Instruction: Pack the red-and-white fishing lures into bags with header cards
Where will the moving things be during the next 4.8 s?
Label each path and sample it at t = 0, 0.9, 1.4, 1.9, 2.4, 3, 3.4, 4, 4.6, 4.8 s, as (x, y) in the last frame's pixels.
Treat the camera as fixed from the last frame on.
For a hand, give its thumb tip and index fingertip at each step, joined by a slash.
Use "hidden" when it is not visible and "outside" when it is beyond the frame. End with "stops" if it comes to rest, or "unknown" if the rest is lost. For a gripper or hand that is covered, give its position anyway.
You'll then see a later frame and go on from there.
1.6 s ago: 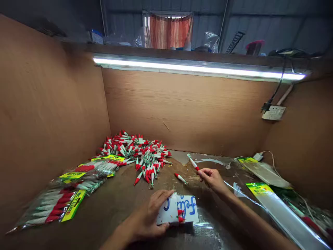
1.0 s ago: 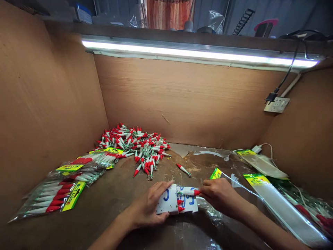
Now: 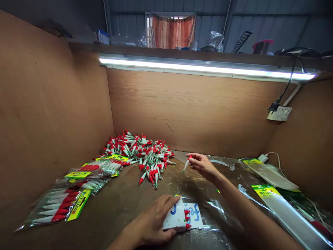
white folded card sleeve with blue lettering: (182, 216) (182, 202) (178, 205) (185, 209) (187, 215) (190, 224) (190, 221) (192, 226) (200, 231) (209, 209)
red-and-white fishing lure: (186, 212) (186, 197) (187, 200) (188, 204) (190, 210) (195, 221) (196, 219) (199, 224) (206, 229) hidden
red-and-white fishing lure: (187, 163) (198, 183) (190, 199) (186, 199) (184, 204) (196, 216) (196, 213) (202, 220) (218, 231) hidden
red-and-white fishing lure: hidden hidden hidden (169, 163) (174, 167) (190, 179) (204, 202) (197, 211) (203, 217) hidden
left hand: (170, 236)/(181, 198) (170, 218)/(176, 184) (172, 223)/(177, 187) (175, 232)/(177, 190) (173, 239)/(179, 193) (174, 245)/(183, 201) (175, 242)/(182, 199) (177, 246)/(187, 203) (186, 249)/(195, 215) (208, 229)/(206, 198)
right hand: (188, 159)/(185, 156) (200, 179)/(201, 181) (188, 198)/(186, 200) (171, 161)/(173, 164) (172, 164)/(174, 169) (190, 183)/(184, 175) (210, 200)/(209, 196) (198, 213)/(193, 214) (220, 232)/(212, 210) (225, 212)/(214, 206)

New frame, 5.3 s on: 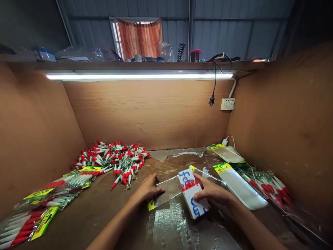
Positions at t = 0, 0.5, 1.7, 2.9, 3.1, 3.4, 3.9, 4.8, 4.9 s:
white folded card sleeve with blue lettering: (193, 193) (187, 208) (183, 204) (175, 206) stops
clear bag with yellow-green header card: (165, 194) (160, 201) (145, 207) (141, 207) (141, 207) (141, 206) (142, 207) (142, 212) (141, 212)
left hand: (163, 189)/(159, 181) (168, 192)/(164, 187) (150, 196)/(149, 204) (169, 232)/(165, 208) (164, 217)/(165, 208) (162, 212)/(162, 212) (165, 207)/(165, 211) (164, 204)/(162, 208) (166, 203)/(164, 204)
right hand: (196, 199)/(187, 178) (194, 220)/(180, 185) (189, 215)/(184, 184) (182, 217)/(178, 183) (183, 214)/(178, 182) (183, 214)/(178, 183) (184, 220)/(176, 185) stops

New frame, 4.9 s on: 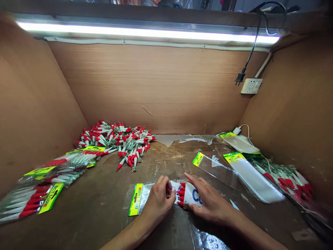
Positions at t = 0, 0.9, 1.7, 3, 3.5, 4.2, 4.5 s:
white folded card sleeve with blue lettering: (186, 194) (185, 194) (188, 196) (187, 194) (182, 172) (159, 177) (160, 169)
clear bag with yellow-green header card: (149, 197) (150, 197) (157, 190) (161, 189) (165, 182) (162, 196) (162, 198)
left hand: (175, 190)/(173, 190) (169, 184)/(169, 191) (182, 190)/(182, 196) (190, 225)/(192, 179) (189, 189)/(185, 158) (153, 177)/(168, 165) (150, 178)/(169, 165)
right hand: (194, 206)/(186, 175) (195, 207)/(185, 176) (194, 210)/(184, 177) (185, 200)/(188, 171) (201, 184)/(210, 161) (177, 168)/(175, 152) (161, 149)/(161, 147)

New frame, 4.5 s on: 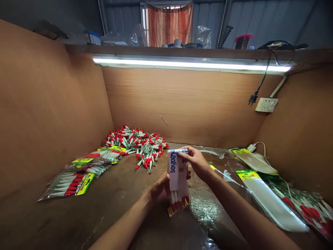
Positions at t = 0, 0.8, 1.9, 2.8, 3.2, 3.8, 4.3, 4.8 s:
white folded card sleeve with blue lettering: (178, 170) (212, 171) stops
clear bag with yellow-green header card: (177, 197) (182, 189) (183, 184) (182, 187) (183, 184) (186, 189) (184, 188) (183, 195)
left hand: (169, 176)/(184, 169) (173, 178)/(187, 164) (189, 180)/(186, 182) (186, 180)/(184, 181) (185, 177)/(186, 175) (187, 181)/(186, 180) (187, 180)/(187, 176) (179, 169)/(185, 171)
right hand: (179, 153)/(178, 152) (187, 162)/(189, 170) (192, 166)/(191, 169) (189, 167)/(187, 170) (191, 164)/(190, 167) (190, 164)/(186, 163) (189, 170)/(185, 169) (184, 170)/(183, 170)

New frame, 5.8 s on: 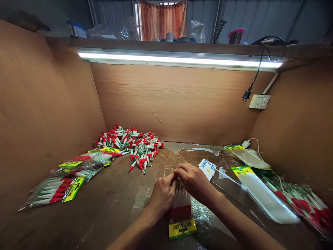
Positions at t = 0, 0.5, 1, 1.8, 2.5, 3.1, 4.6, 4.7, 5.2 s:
white folded card sleeve with blue lettering: (207, 169) (207, 169) (207, 169) (207, 169) (207, 169) (207, 169) (204, 172) (204, 173) (198, 162)
clear bag with yellow-green header card: (181, 207) (181, 211) (180, 200) (181, 211) (182, 216) (182, 218) (88, 188) (93, 187) (88, 190)
left hand: (178, 180)/(181, 186) (180, 175)/(184, 179) (172, 168)/(178, 169) (181, 184)/(181, 187) (183, 203)/(183, 184) (173, 202)/(177, 183) (85, 186)/(80, 177) (97, 182)/(98, 173) (164, 192)/(163, 168)
right hand: (179, 176)/(175, 177) (185, 159)/(184, 163) (223, 148)/(218, 142) (189, 186)/(188, 187) (190, 191)/(185, 191) (202, 204)/(193, 205) (212, 177)/(206, 167) (209, 181)/(200, 167) (190, 169)/(182, 160)

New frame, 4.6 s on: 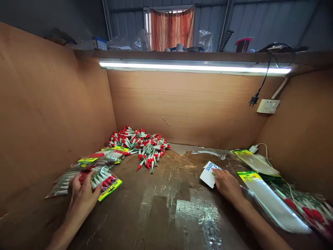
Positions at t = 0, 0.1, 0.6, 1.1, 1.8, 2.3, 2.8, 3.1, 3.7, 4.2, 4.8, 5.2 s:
white folded card sleeve with blue lettering: (210, 174) (210, 175) (206, 164) (169, 175) (170, 185) (169, 182) (167, 179) (166, 182) (170, 188) (171, 189) (167, 178) (165, 180)
red-and-white fishing lure: hidden hidden hidden hidden (151, 166) (169, 156) (178, 177) (177, 183) (175, 196) (175, 197) (172, 184) (173, 185)
red-and-white fishing lure: hidden hidden hidden hidden hidden hidden hidden hidden (151, 164) (158, 151) (181, 177) hidden
left hand: (101, 180)/(97, 171) (112, 177)/(112, 169) (171, 190)/(171, 168) (171, 199)/(164, 166) (167, 206)/(168, 174) (165, 201)/(165, 172) (162, 194)/(164, 167) (163, 197)/(167, 168) (164, 206)/(171, 175) (164, 207)/(172, 175) (160, 191)/(165, 166) (163, 194)/(166, 166)
right hand: (218, 180)/(212, 170) (214, 184)/(206, 169) (196, 171)/(188, 162) (178, 165)/(175, 161) (153, 158)/(151, 160) (175, 153)/(173, 152) (180, 176)/(180, 177) (174, 184)/(175, 188) (158, 163)/(154, 164) (157, 152)/(157, 153) (184, 177)/(185, 178) (174, 181)/(174, 184)

